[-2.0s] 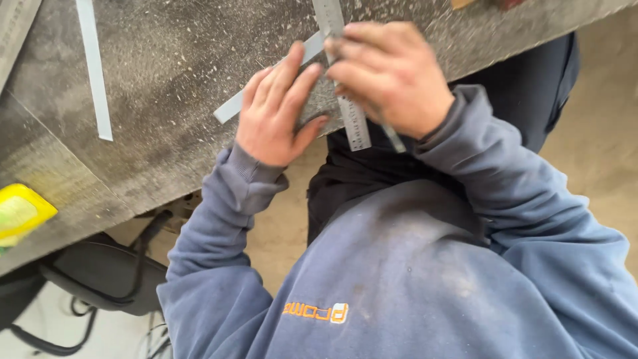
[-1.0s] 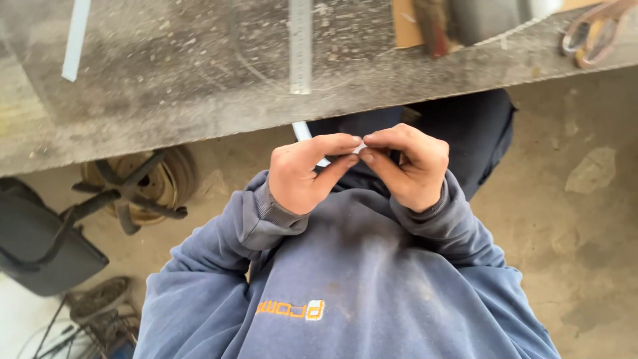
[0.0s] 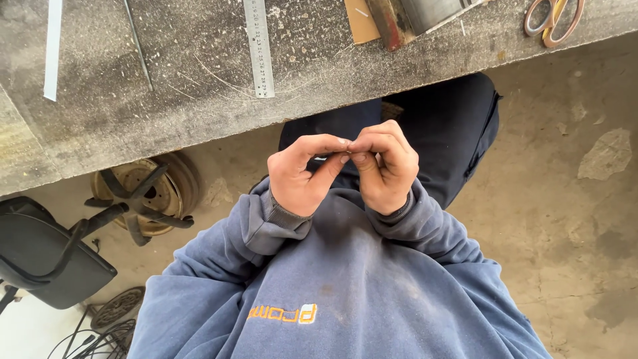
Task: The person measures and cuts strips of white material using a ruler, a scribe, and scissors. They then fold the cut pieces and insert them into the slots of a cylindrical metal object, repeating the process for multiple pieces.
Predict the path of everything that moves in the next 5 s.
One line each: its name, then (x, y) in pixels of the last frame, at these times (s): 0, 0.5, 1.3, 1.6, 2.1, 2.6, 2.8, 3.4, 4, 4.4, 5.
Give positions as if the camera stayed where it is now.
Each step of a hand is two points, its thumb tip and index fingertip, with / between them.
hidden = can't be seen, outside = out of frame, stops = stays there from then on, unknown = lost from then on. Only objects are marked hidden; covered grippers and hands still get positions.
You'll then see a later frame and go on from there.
white plastic strip: (344, 151) (393, 154) (423, 166) (418, 165) (424, 167) (393, 169) (389, 179) (396, 174) (396, 175) (440, 163) (390, 163)
left hand: (344, 154)/(339, 140) (370, 160)/(377, 154) (369, 150)/(374, 146) (357, 149)/(357, 147) (371, 152)/(374, 149) (381, 174)/(387, 158) (381, 184)/(385, 167) (393, 204)/(392, 189) (388, 203)/(384, 192) (377, 197)/(388, 171) (379, 165)/(396, 151)
right hand: (348, 145)/(355, 142) (368, 161)/(388, 149) (386, 167)/(397, 155) (382, 179)/(389, 167) (383, 163)/(395, 159) (390, 168)/(399, 160) (388, 173)/(396, 165) (396, 200)/(400, 185) (387, 203)/(394, 190) (390, 171)/(410, 163) (389, 175)/(400, 154)

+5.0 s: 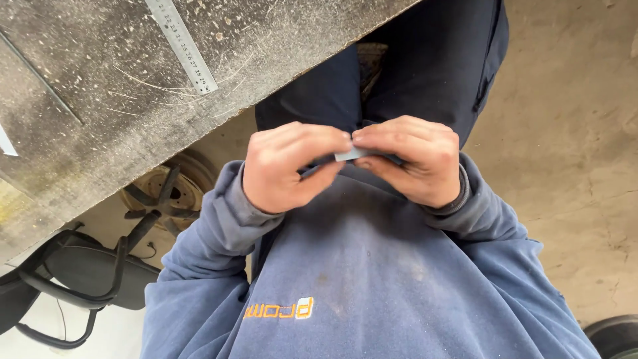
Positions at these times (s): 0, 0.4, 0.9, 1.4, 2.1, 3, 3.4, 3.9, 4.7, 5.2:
white plastic strip: (349, 155) (339, 150) (339, 143) (331, 143) (342, 136) (348, 140) (346, 139) (346, 141) (355, 139) (344, 133)
left hand: (338, 161)/(344, 146) (340, 156)/(334, 140) (331, 147)/(329, 140) (328, 146)/(325, 138) (334, 138)/(336, 129) (339, 141)/(337, 135) (339, 141)/(341, 131) (342, 142)/(343, 126) (343, 136)/(352, 127) (363, 137)/(364, 118)
right hand: (356, 164)/(358, 141) (346, 154)/(348, 136) (343, 148)/(344, 132) (344, 147)/(345, 132) (350, 142)/(353, 127) (352, 144)/(354, 133) (349, 145)/(354, 130) (351, 145)/(356, 129) (359, 142)/(364, 130) (374, 138)/(381, 122)

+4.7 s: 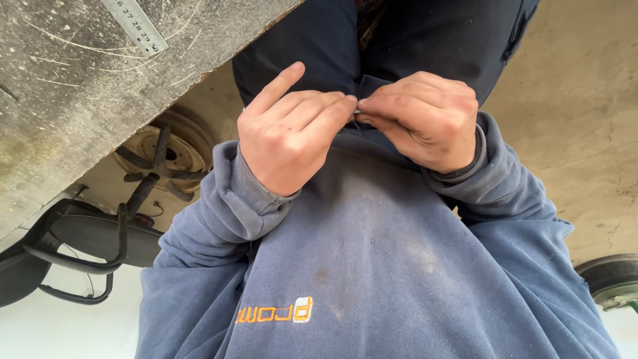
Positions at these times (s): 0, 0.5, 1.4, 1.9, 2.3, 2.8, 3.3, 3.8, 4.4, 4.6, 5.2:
white plastic strip: (356, 111) (342, 105) (344, 105) (364, 104) (379, 115) (377, 112) (378, 106) (382, 106) (389, 108) (389, 109) (395, 114)
left hand: (340, 109)/(350, 97) (365, 109)/(366, 84) (372, 104)/(370, 95) (321, 120)/(320, 91) (340, 132)/(333, 117) (334, 129)/(334, 109) (331, 115)/(328, 97) (329, 119)/(325, 106) (321, 132)/(319, 122) (322, 135)/(318, 125) (324, 131)/(318, 127)
right hand: (361, 113)/(367, 98) (379, 106)/(388, 86) (384, 111)/(395, 93) (409, 111)/(427, 89) (357, 131)/(376, 94) (347, 126)/(350, 106) (340, 117)/(346, 94) (344, 117)/(346, 106) (342, 129)/(343, 118) (339, 130)/(340, 118) (347, 131)/(343, 114)

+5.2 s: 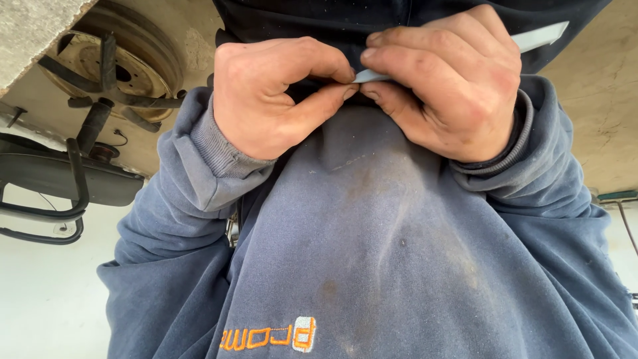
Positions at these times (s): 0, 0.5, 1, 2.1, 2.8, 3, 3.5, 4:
white plastic strip: (459, 58) (447, 56) (446, 61) (437, 82) (437, 97) (439, 101) (437, 91) (446, 100)
left hand: (347, 84)/(339, 78) (344, 85)/(343, 72) (364, 79)/(363, 58) (390, 95)/(386, 69) (411, 95)/(404, 68) (400, 103)/(393, 77) (419, 79)/(424, 57) (414, 93)/(411, 70)
right hand: (379, 83)/(378, 57) (385, 85)/(386, 61) (380, 81)/(386, 60) (396, 91)/(408, 71) (457, 99)/(470, 82) (465, 102)/(477, 83) (439, 84)/(451, 65) (462, 104)/(477, 86)

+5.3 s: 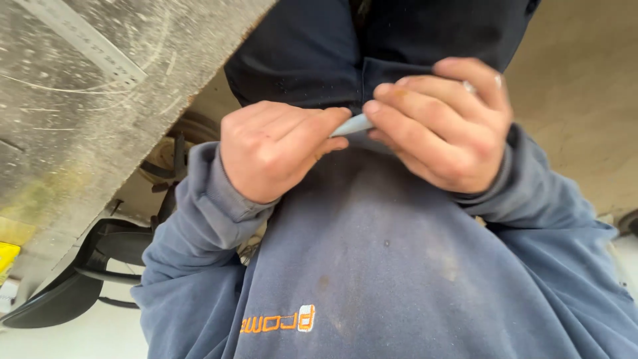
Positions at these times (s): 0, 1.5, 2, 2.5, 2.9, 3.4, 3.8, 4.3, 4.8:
white plastic strip: (369, 120) (435, 133) (447, 90) (481, 52) outside outside outside outside outside
left hand: (344, 142)/(340, 113) (358, 126)/(354, 114) (338, 79)/(335, 81) (328, 69)/(331, 5) unknown
right hand: (374, 120)/(381, 98) (385, 147)/(387, 123) (386, 114)/(383, 97) (392, 56)/(394, 24) outside outside outside outside outside

